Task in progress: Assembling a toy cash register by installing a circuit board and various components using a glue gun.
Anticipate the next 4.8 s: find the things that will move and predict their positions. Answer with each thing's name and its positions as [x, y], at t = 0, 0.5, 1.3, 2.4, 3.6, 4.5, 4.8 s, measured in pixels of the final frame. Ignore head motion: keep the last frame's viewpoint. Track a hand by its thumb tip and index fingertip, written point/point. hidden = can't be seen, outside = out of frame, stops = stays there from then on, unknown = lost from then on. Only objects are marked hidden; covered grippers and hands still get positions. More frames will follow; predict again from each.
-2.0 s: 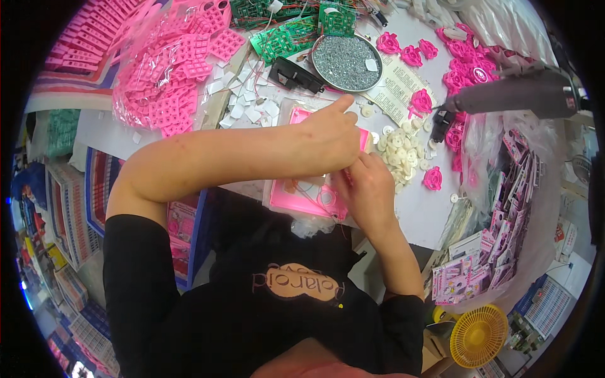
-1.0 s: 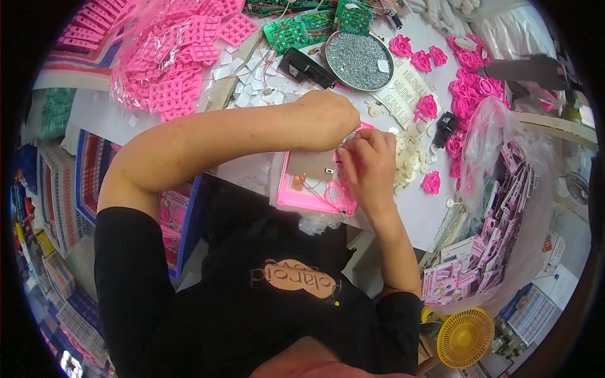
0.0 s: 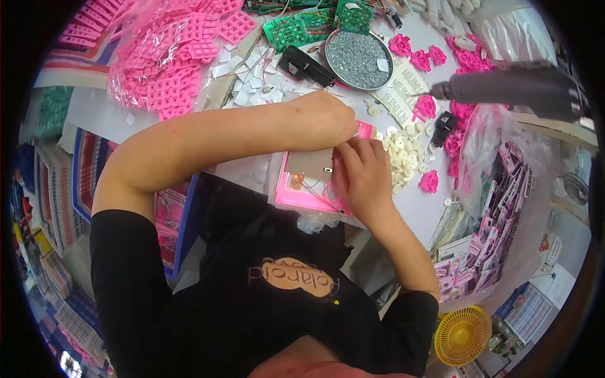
left hand: [331, 133]/[331, 128] [323, 126]/[326, 116] [311, 116]/[316, 106] [320, 135]/[321, 127] [323, 136]/[321, 129] [307, 134]/[309, 130] [307, 128]/[310, 124]
right hand: [340, 161]/[340, 144] [345, 171]/[341, 152] [348, 172]/[339, 155] [346, 171]/[340, 155] [339, 147]/[346, 132] [406, 14]/[419, 5] [400, 17]/[416, 20]

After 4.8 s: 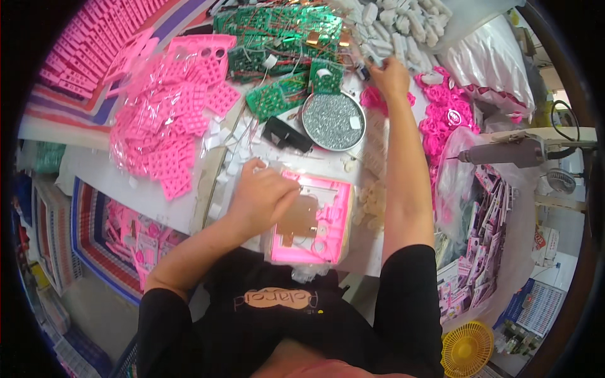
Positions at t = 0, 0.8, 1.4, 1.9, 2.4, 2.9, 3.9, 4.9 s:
gray electric screwdriver: [506, 153] [506, 153] [506, 153] [506, 153] [506, 153] [448, 92] [434, 256] [417, 252]
white oblong plastic component: [375, 59] [315, 221] [307, 222] [331, 221] [334, 220] [323, 221] [321, 222] [313, 221]
left hand: [292, 192]/[294, 189] [298, 202]/[299, 197] [300, 218]/[298, 210] [305, 201]/[301, 197] [307, 202]/[298, 198] [325, 129]/[321, 127] [314, 226]/[316, 219] [307, 231]/[312, 205]
right hand: [368, 64]/[384, 64] [322, 227]/[329, 198] [317, 230]/[314, 213] [314, 231]/[317, 218] [459, 191]/[491, 177] [402, 110]/[415, 80] [373, 269]/[381, 226] [339, 242]/[353, 214]

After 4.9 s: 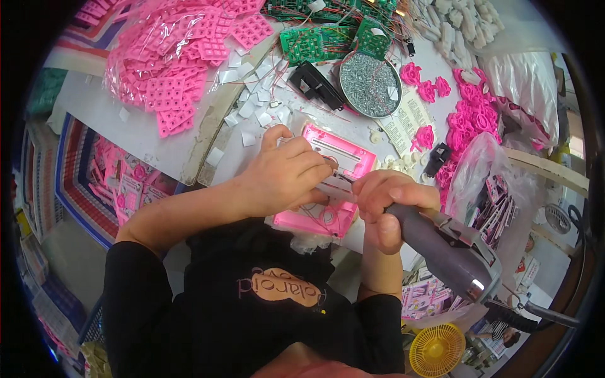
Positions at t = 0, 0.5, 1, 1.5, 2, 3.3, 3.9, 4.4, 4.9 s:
gray electric screwdriver: [442, 249] [446, 245] [460, 243] [444, 250] [437, 254] [501, 114] [501, 114] [501, 114] [494, 156]
white oblong plastic component: [331, 188] [333, 188] [340, 194] [333, 188] [333, 188] [341, 168] [337, 158] stops
left hand: [318, 198]/[333, 169] [319, 202]/[328, 172] [335, 191]/[334, 181] [314, 199]/[332, 168] [316, 201]/[331, 171] [314, 186]/[317, 150] [312, 191]/[328, 152] [318, 155]/[326, 138] [363, 89]/[363, 86]
right hand: [373, 222]/[397, 193] [389, 228]/[406, 194] [435, 252]/[455, 209] [391, 233]/[411, 199] [375, 231]/[395, 199] [351, 188]/[357, 164] [347, 179]/[357, 150] [348, 168]/[356, 138] [491, 167]/[481, 104]

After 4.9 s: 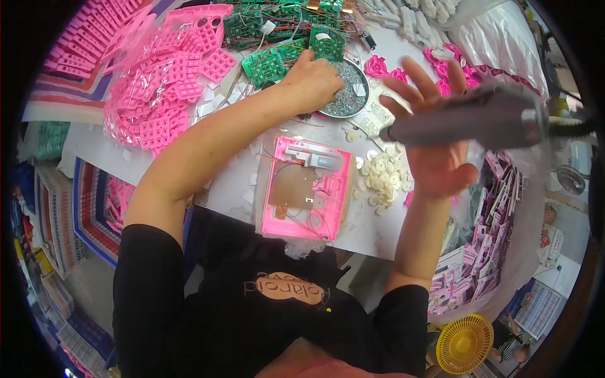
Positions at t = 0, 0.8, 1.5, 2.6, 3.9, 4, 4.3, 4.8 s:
pink toy panel with circuit board: [305, 189] [305, 189] [305, 189] [240, 196] hidden hidden hidden hidden
gray electric screwdriver: [468, 120] [462, 231] [425, 157] [509, 89] stops
white oblong plastic component: [315, 159] [315, 159] [324, 160] [213, 147] hidden hidden hidden hidden
small pink plastic knob: [409, 199] [409, 199] [409, 199] [411, 201] [316, 195] [319, 197] stops
pink toy panel with keypad holes: hidden hidden hidden [113, 37] [113, 37] [113, 37] [113, 37] [140, 27]
left hand: [332, 93]/[332, 90] [322, 195]/[328, 190] [315, 172]/[322, 157] [212, 167]/[214, 134] [296, 233]/[312, 209] [297, 233]/[312, 209] [270, 168]/[282, 147] [133, 40]/[107, 45]
right hand: [455, 129]/[431, 69] [414, 248]/[422, 189] [356, 142]/[366, 128] [418, 205]/[415, 191] [325, 194]/[330, 193] stops

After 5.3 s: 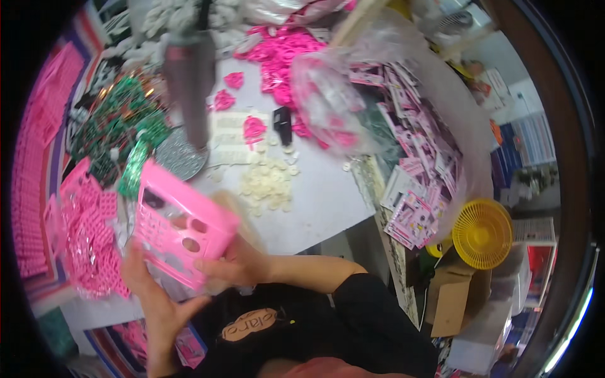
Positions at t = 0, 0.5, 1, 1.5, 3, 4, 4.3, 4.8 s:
pink toy panel with keypad holes: [181, 225] [184, 230] [196, 203] [200, 194] [179, 238] [178, 249] [169, 251] [169, 249]
printed Hello Kitty faceplate card: hidden hidden [451, 116] [217, 210] [179, 249] [188, 256] [180, 255] [181, 254]
left hand: [177, 281]/[115, 249] [163, 257]/[141, 227] [196, 259]/[188, 234] [205, 255]/[205, 222] [193, 256]/[144, 228] [150, 238]/[139, 222] [124, 238]/[129, 223] [119, 232]/[128, 216]
right hand: [197, 268]/[180, 229] [409, 146]/[419, 138] [462, 116]/[463, 109] [232, 251]/[217, 239] [210, 257]/[192, 227] [219, 263]/[198, 236] [228, 275]/[202, 239] [224, 271]/[211, 246]

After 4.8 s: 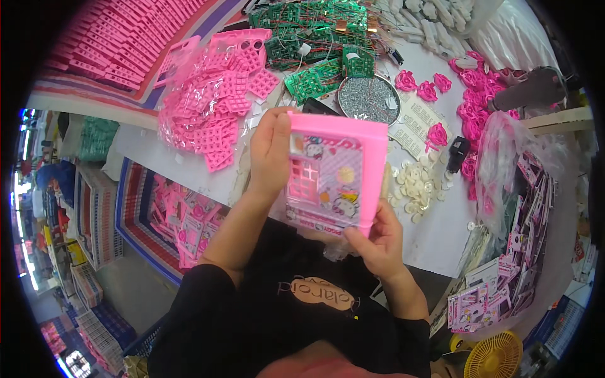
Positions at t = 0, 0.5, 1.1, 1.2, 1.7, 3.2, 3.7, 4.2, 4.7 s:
gray electric screwdriver: [529, 91] [529, 91] [529, 91] [529, 91] [529, 91] [529, 91] [529, 91] [529, 91] [484, 169]
pink toy panel with keypad holes: [333, 173] [345, 161] [345, 204] [347, 201] [348, 196] [348, 193] [348, 197] [339, 203] [339, 203]
printed Hello Kitty faceplate card: [324, 183] [340, 173] hidden hidden hidden hidden hidden hidden hidden
left hand: [279, 114]/[295, 110] [286, 147]/[309, 156] [301, 217]/[317, 215] [299, 227]/[318, 223] [331, 224]/[348, 206] [331, 221]/[348, 204] [337, 198]/[348, 183] [356, 102]/[347, 100] [346, 173]/[353, 170]
right hand: [349, 229]/[355, 200] [355, 221]/[366, 192] [376, 215]/[377, 184] [367, 222]/[374, 182] [368, 217]/[369, 180] [362, 206]/[366, 203] [363, 208]/[368, 202] [444, 113]/[462, 99] [380, 167]/[391, 138]

